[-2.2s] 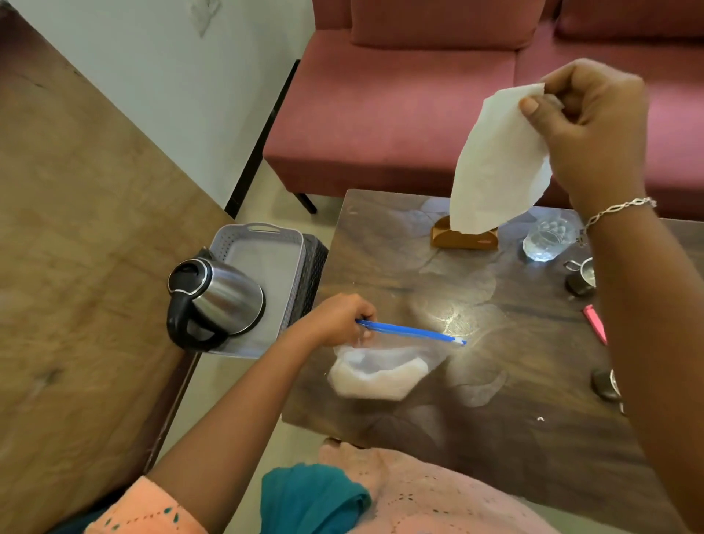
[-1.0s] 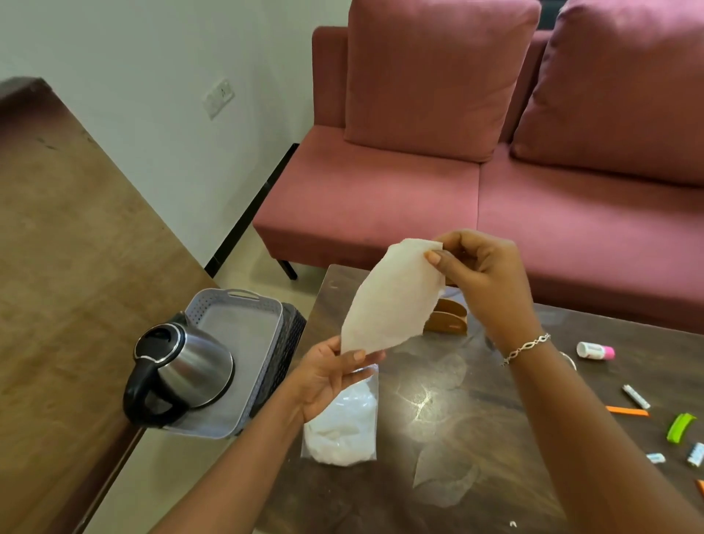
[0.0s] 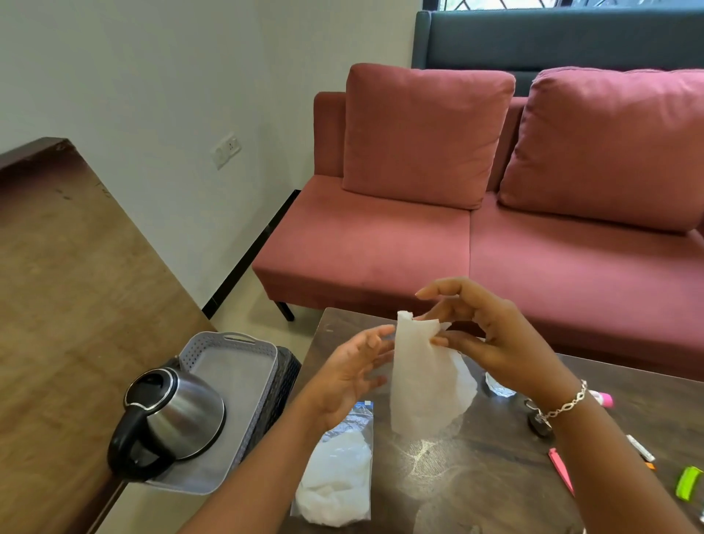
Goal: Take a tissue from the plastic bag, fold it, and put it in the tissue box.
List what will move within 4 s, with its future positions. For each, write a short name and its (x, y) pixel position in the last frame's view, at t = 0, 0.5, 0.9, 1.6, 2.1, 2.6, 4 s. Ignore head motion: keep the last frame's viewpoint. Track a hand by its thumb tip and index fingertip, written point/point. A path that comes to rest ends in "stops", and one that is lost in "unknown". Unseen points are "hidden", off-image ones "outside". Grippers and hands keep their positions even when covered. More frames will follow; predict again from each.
white paper tissue: (427, 377) (408, 352) (394, 348) (391, 341) (398, 346) (411, 328) (439, 355)
left hand: (387, 339)/(400, 330) (375, 345)/(370, 336) (369, 324)/(359, 315) (370, 313)/(371, 299) (364, 320)/(372, 311) (367, 359)/(368, 314) (374, 383)/(377, 359)
right hand: (429, 338)/(419, 297) (454, 344)/(448, 308) (451, 345)/(448, 318) (461, 337)/(451, 337) (457, 333)/(454, 326) (463, 309)/(448, 316) (496, 320)/(492, 315)

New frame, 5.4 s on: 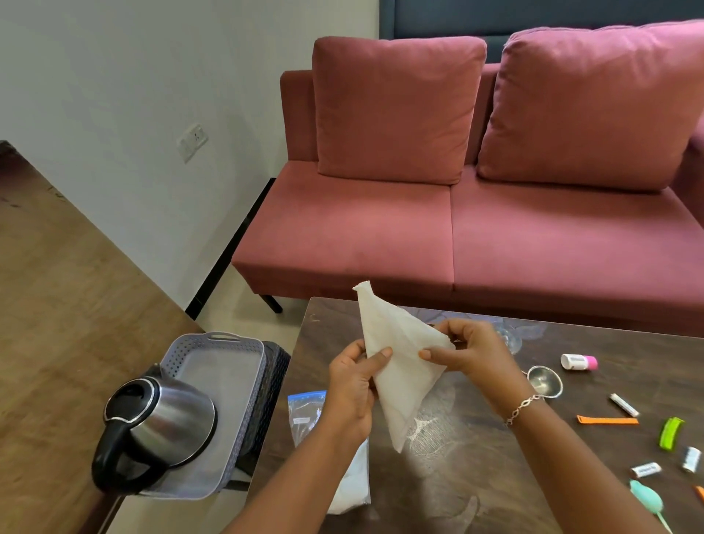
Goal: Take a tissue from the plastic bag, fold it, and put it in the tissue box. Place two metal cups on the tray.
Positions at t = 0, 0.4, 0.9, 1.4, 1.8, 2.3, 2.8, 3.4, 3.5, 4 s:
white paper tissue: (400, 361) (406, 359) (412, 318) (408, 339) (408, 344) (411, 354) (421, 350) stops
left hand: (392, 350)/(390, 340) (397, 349)/(394, 342) (379, 362)/(374, 347) (369, 372)/(367, 358) (364, 390)/(364, 378) (373, 403)/(370, 390) (420, 423)/(417, 387) (503, 402)/(506, 370) (504, 390)/(508, 360) (513, 384)/(520, 377)
right hand: (417, 356)/(423, 346) (409, 351)/(416, 342) (438, 302)/(431, 303) (422, 324)/(420, 319) (420, 339)/(414, 323) (417, 350)/(415, 329) (465, 396)/(469, 366) (604, 522)/(621, 497) (598, 531)/(616, 508) outside

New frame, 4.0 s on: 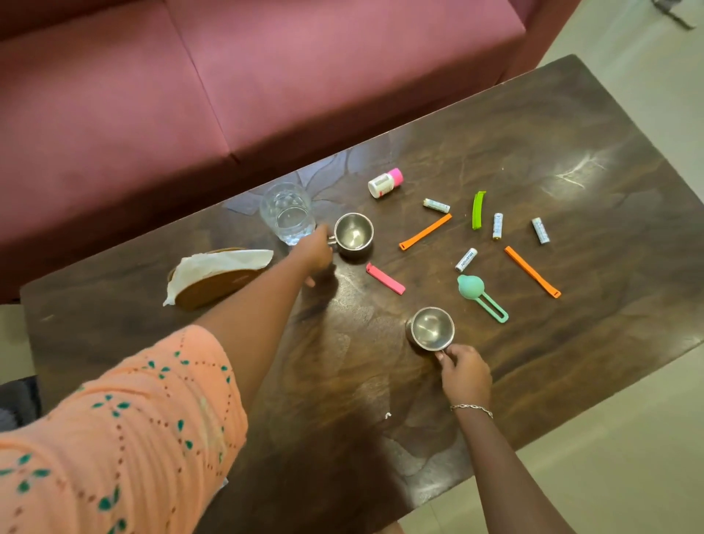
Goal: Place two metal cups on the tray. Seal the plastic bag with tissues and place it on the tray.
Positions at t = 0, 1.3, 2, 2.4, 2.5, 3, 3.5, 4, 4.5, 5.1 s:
clear zip bag of tissues: (166, 456) (166, 456) (166, 456) (166, 456) (166, 456) (166, 456) (166, 456) (166, 456) (156, 457) (93, 459)
small steel cup: (353, 236) outside outside outside outside stops
small steel cup: (430, 330) (19, 391) outside outside outside outside stops
left hand: (324, 253)/(331, 238) outside outside outside outside outside outside (158, 526)/(137, 465) (189, 505)/(160, 452) outside/(26, 492)
right hand: (444, 353)/(445, 362) (16, 437)/(2, 446) outside outside outside outside (26, 458)/(35, 439) (197, 450)/(219, 426) (183, 457)/(190, 451) (99, 475)/(122, 463)

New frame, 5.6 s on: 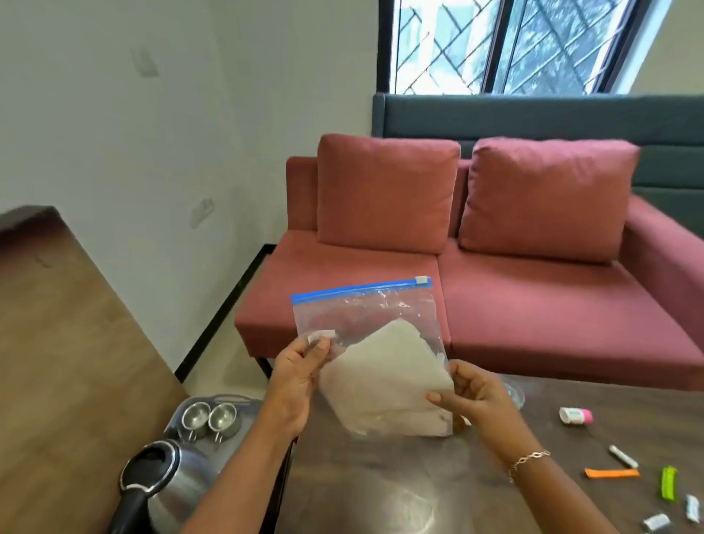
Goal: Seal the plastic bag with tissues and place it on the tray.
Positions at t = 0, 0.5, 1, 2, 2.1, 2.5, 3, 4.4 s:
clear zip bag of tissues: (377, 363) (396, 348) (426, 310) (420, 271) (419, 281) (422, 293) (410, 320) (434, 353)
left hand: (329, 340)/(337, 338) (338, 303)/(319, 307) (392, 291)/(382, 243) (357, 234)/(362, 223) (353, 236)/(358, 232) (374, 255)/(372, 249) (431, 257)/(429, 275) (472, 281)/(453, 273)
right hand: (429, 393)/(428, 379) (454, 320)/(459, 311) (482, 266)/(483, 235) (476, 245)/(479, 236) (471, 252)/(476, 244) (463, 257)/(464, 255) (459, 279)/(444, 279) (461, 268)/(472, 270)

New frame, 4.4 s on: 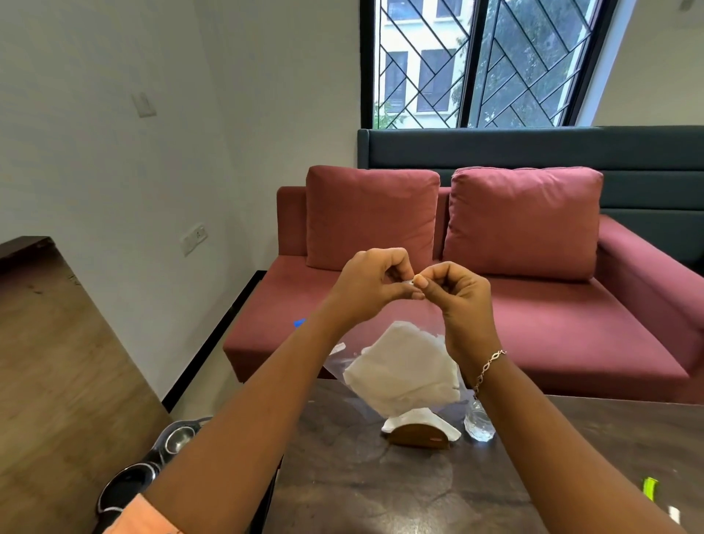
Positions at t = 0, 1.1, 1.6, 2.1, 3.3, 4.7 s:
clear zip bag of tissues: (394, 358) (422, 304) (400, 293) (398, 300) (230, 405) (189, 495)
left hand: (421, 290)/(405, 284) (375, 288)/(364, 247) (359, 252)/(336, 245) (352, 278)/(356, 256) (158, 387)/(152, 380) (135, 465)/(133, 457)
right hand: (411, 279)/(417, 279) (510, 223)/(504, 228) (464, 268)/(492, 253) (444, 288)/(445, 264) (232, 377)/(234, 378) (203, 455)/(199, 454)

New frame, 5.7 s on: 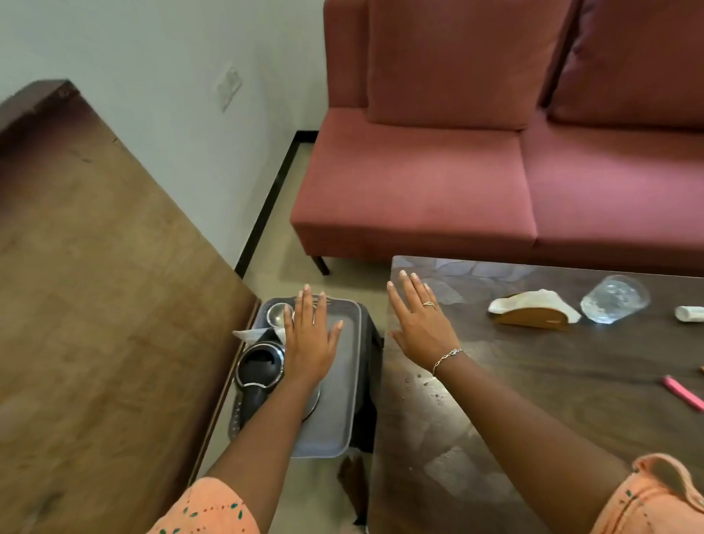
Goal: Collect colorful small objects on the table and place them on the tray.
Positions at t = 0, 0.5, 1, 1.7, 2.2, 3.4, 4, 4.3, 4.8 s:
pink bag clip: (684, 393) (684, 393) (684, 393) (684, 393) (684, 393) outside (701, 415) (621, 422) (476, 415)
lime green bag clip: hidden outside outside outside outside outside outside (695, 388) (553, 382)
left hand: (338, 319)/(319, 290) (546, 403)/(516, 350) outside/(681, 379) outside outside outside (683, 406)/(686, 394) (592, 420)/(603, 409) (473, 421)/(461, 409)
right hand: (388, 327)/(390, 279) (613, 410)/(622, 363) outside outside outside outside outside (696, 399)/(697, 393) (558, 392)/(562, 390)

